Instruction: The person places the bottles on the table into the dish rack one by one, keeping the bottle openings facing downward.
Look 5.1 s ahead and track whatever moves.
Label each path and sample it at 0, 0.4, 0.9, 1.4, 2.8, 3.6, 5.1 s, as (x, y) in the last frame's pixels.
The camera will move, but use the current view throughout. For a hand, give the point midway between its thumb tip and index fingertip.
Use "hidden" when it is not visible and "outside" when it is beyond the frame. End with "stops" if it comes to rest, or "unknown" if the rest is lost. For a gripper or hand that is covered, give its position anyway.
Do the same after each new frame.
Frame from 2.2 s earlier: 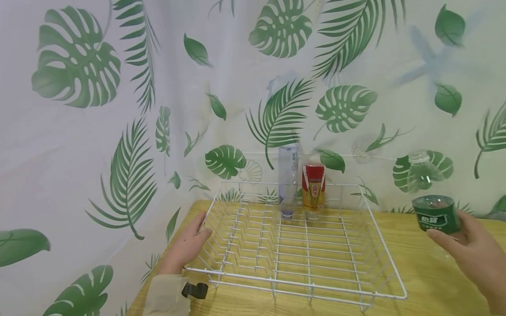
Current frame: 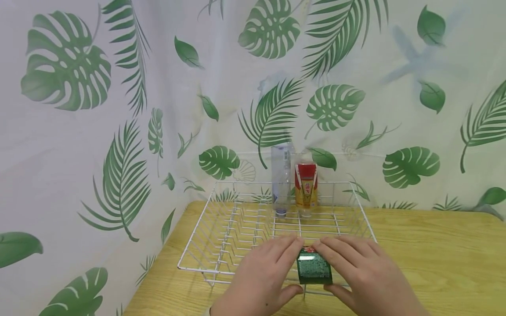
clear plastic bottle with green label: (318, 266) (320, 269) (312, 251) (316, 244) (341, 273) (350, 271) (355, 271)
left hand: (308, 257) (310, 259) (303, 247) (312, 245) (327, 264) (252, 210) (212, 214)
right hand: (321, 258) (323, 257) (356, 234) (368, 219) (342, 241) (350, 237) (355, 236)

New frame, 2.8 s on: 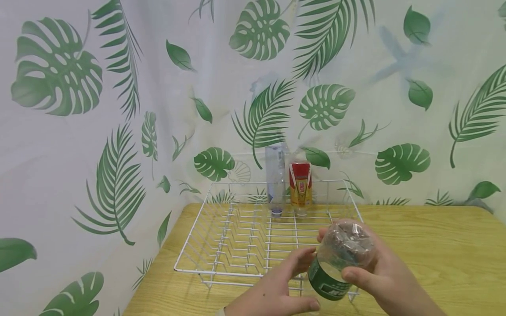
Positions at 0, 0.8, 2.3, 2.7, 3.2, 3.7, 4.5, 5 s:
clear plastic bottle with green label: (334, 269) (343, 266) (347, 267) (350, 267) (366, 259) (373, 235) (356, 170) (331, 165)
left hand: (321, 261) (247, 210) (208, 215) stops
right hand: (334, 237) (342, 233) (347, 232) (349, 232) (369, 222) (378, 200) (361, 144) (334, 141)

